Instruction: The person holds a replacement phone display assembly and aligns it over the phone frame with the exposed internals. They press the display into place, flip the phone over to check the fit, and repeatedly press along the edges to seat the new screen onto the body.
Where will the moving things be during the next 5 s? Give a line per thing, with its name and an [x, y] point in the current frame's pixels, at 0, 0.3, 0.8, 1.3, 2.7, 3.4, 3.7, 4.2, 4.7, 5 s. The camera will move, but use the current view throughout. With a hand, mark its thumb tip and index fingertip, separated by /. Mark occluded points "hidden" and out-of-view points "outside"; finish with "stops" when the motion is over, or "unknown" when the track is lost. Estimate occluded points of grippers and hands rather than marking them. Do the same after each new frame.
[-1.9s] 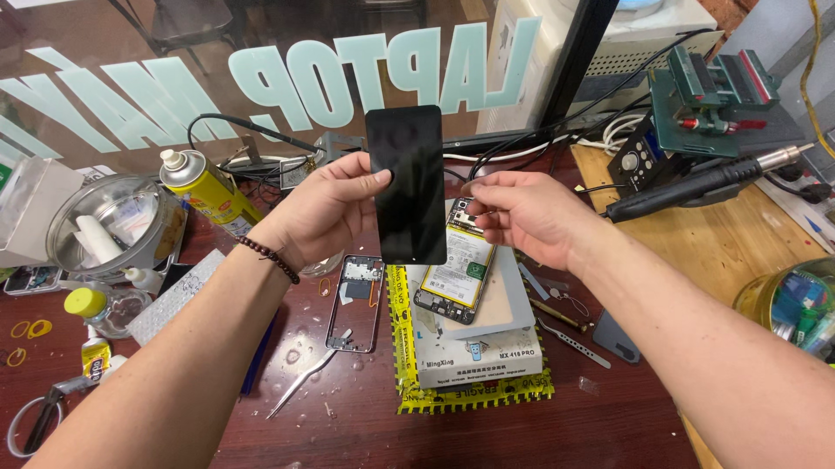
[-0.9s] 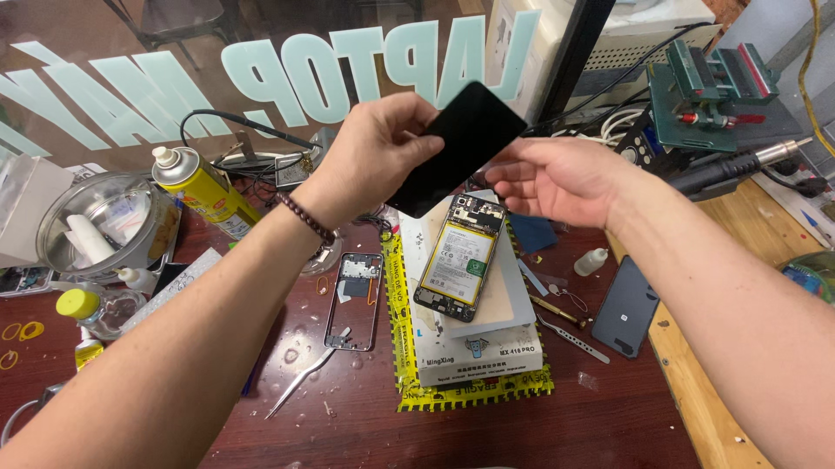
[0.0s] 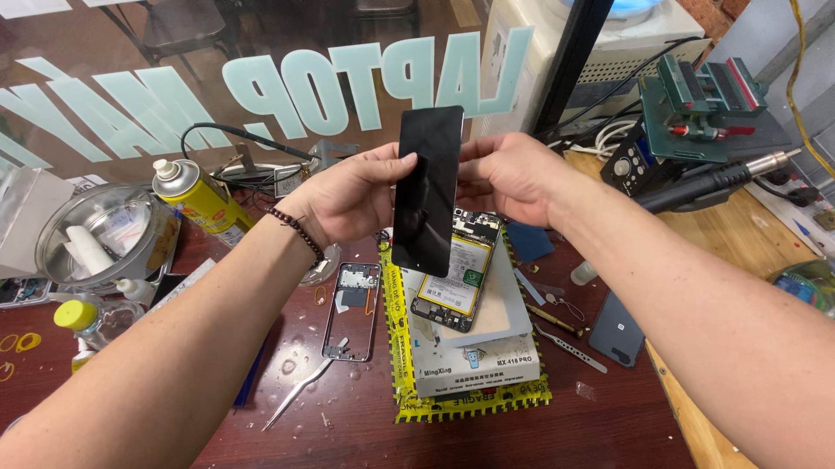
black replacement phone display: [427, 191] [418, 231] [401, 260] [398, 215] [412, 211] [408, 205] [405, 205] [406, 205] [398, 202] [364, 202]
left hand: [411, 155]/[430, 152] [406, 194]/[432, 186] [378, 260]/[400, 241] [362, 220]/[371, 200] [418, 216]/[425, 206] [421, 216]/[423, 204] [419, 218]/[420, 205] [418, 219]/[417, 207] [409, 215]/[410, 206] [373, 206]/[369, 194]
right hand: [450, 170]/[447, 163] [445, 197]/[438, 191] [427, 214]/[420, 206] [440, 188]/[435, 199] [439, 231]/[446, 231] [434, 238]/[441, 235] [428, 246]/[435, 239] [428, 255]/[431, 246] [424, 256]/[419, 249] [410, 271]/[409, 262]

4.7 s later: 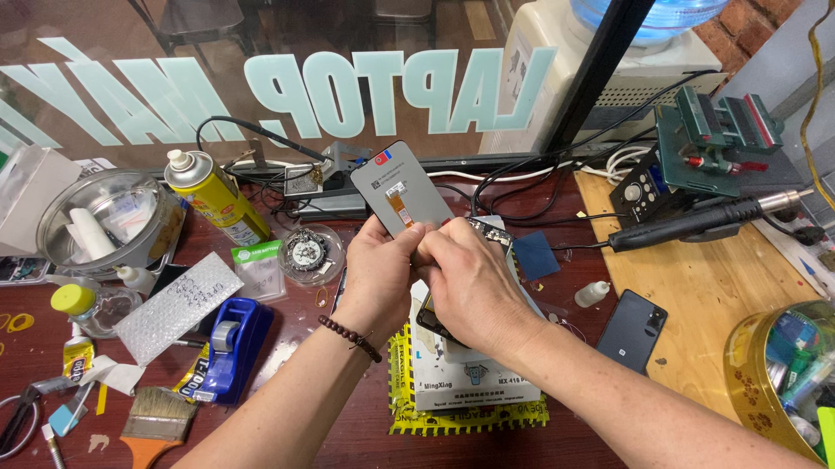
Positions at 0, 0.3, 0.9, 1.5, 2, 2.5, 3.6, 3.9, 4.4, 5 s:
black replacement phone display: [408, 210] [374, 207] [380, 218] [417, 215] [446, 214] [419, 248] [421, 282] [434, 323] [441, 337] [444, 338]
left hand: [417, 224]/[419, 214] [381, 212]/[379, 199] [377, 222]/[382, 207] [409, 199]/[419, 189] [419, 227]/[419, 192] [407, 191]/[425, 170] [424, 226]/[441, 223] [440, 270]/[455, 267] [447, 288]/[460, 281] [452, 288]/[464, 284]
right hand: [431, 266]/[426, 259] [416, 280]/[415, 272] [512, 225]/[509, 229] [516, 182]/[513, 190] [470, 206]/[457, 212] [466, 254]/[457, 264] [494, 248]/[492, 225] [490, 262]/[480, 238] [489, 264]/[475, 246] [492, 266]/[479, 246]

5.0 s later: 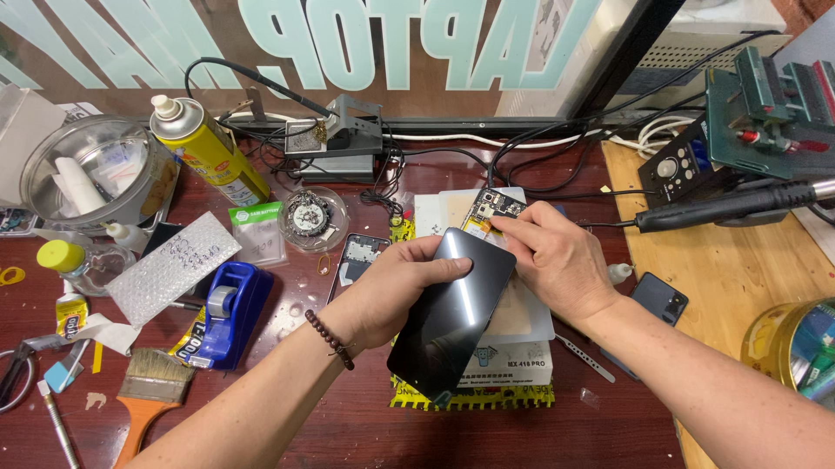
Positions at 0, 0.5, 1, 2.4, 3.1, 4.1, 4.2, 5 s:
right hand: [506, 241]/[494, 219] [504, 245]/[491, 218] [504, 247]/[489, 222] [505, 250]/[492, 222] [497, 246]/[488, 224] [527, 254]/[515, 233] [525, 256]/[513, 233] [519, 237]/[523, 207]

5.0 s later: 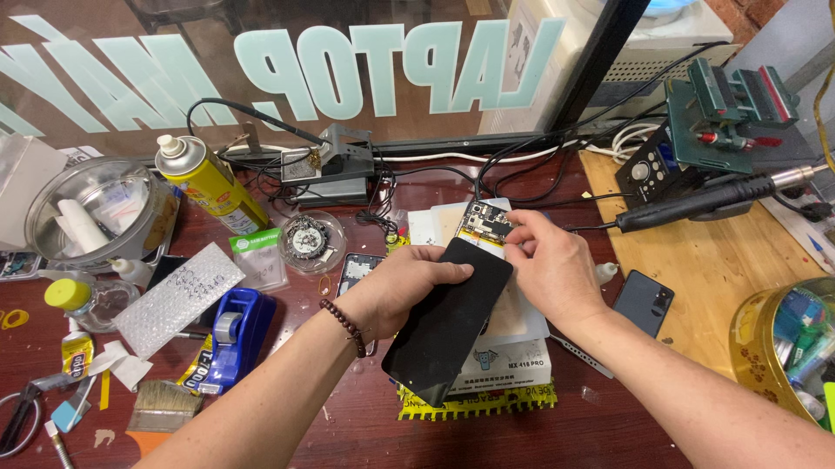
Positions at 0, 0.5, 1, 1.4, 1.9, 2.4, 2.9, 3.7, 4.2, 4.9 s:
black replacement phone display: [447, 320] [451, 298] [476, 262] [518, 261] [543, 268] [547, 269] [545, 266] stops
opened phone body with exposed battery: [484, 231] [494, 251] [484, 260] [477, 265] [503, 272] stops
left hand: [468, 271]/[474, 275] [461, 246]/[469, 249] [454, 222]/[452, 239] [455, 247]/[465, 244] [496, 261]/[486, 260] [487, 250]/[500, 243] [483, 243]/[497, 243] stops
right hand: [510, 245]/[510, 216] [523, 215]/[512, 225] [507, 215]/[492, 210] [528, 212]/[515, 222] [541, 221]/[504, 229] [542, 220]/[513, 225] [535, 219]/[507, 224] [534, 219]/[505, 227] stops

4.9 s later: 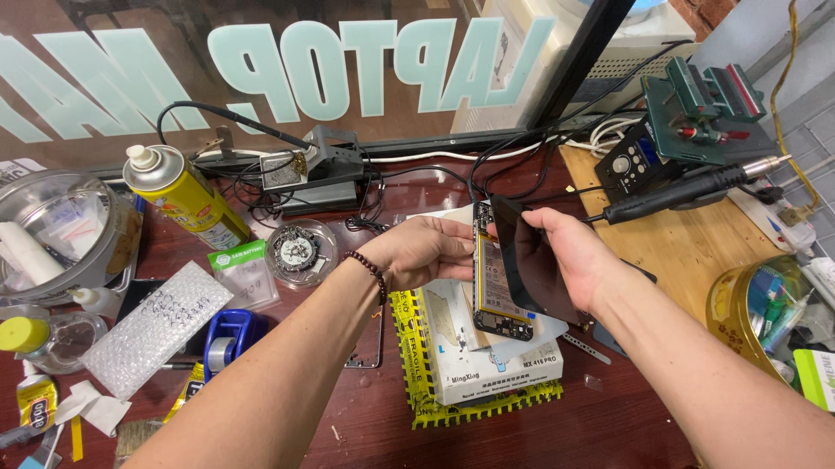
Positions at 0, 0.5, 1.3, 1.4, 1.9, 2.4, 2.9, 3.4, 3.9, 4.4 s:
opened phone body with exposed battery: [496, 271] [496, 271] [495, 270] [495, 271] [495, 271] [495, 271] [495, 271] [494, 271] [494, 271] [478, 269]
right hand: [523, 218]/[493, 226] [522, 217]/[492, 226] [523, 217]/[494, 225] [522, 215]/[493, 223] [522, 216]/[495, 223] [521, 215]/[494, 223] [523, 217]/[495, 225] [522, 219]/[494, 225] [523, 217]/[496, 226] [528, 207]/[509, 219]

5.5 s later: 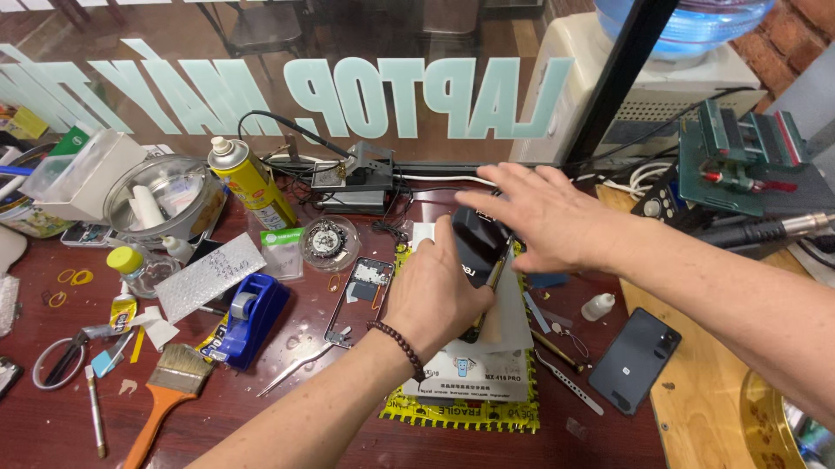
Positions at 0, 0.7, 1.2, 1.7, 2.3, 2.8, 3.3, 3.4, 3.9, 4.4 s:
black replacement phone display: [479, 254] [465, 281] [470, 276] [471, 229] [501, 202] [503, 231] [516, 246] [515, 249] [503, 237] [485, 228]
opened phone body with exposed battery: [489, 289] [451, 314] [454, 310] [441, 253] [479, 226] [483, 245] [496, 258] [499, 263] [482, 250] [459, 234]
left hand: [484, 294]/[446, 230] [402, 227]/[358, 209] [423, 340]/[420, 322] [447, 333]/[426, 324] [494, 209]/[501, 193] [485, 227]/[514, 236] [500, 235]/[529, 248] [504, 241]/[532, 253] [493, 233]/[514, 243] [471, 216]/[487, 214]
right hand: [521, 257]/[465, 192] [513, 291]/[453, 248] [516, 288]/[466, 241] [497, 271]/[480, 203] [475, 250]/[488, 239] [472, 254]/[494, 273] [481, 264]/[521, 297] [487, 268]/[526, 301] [474, 265]/[511, 294] [476, 260]/[501, 235]

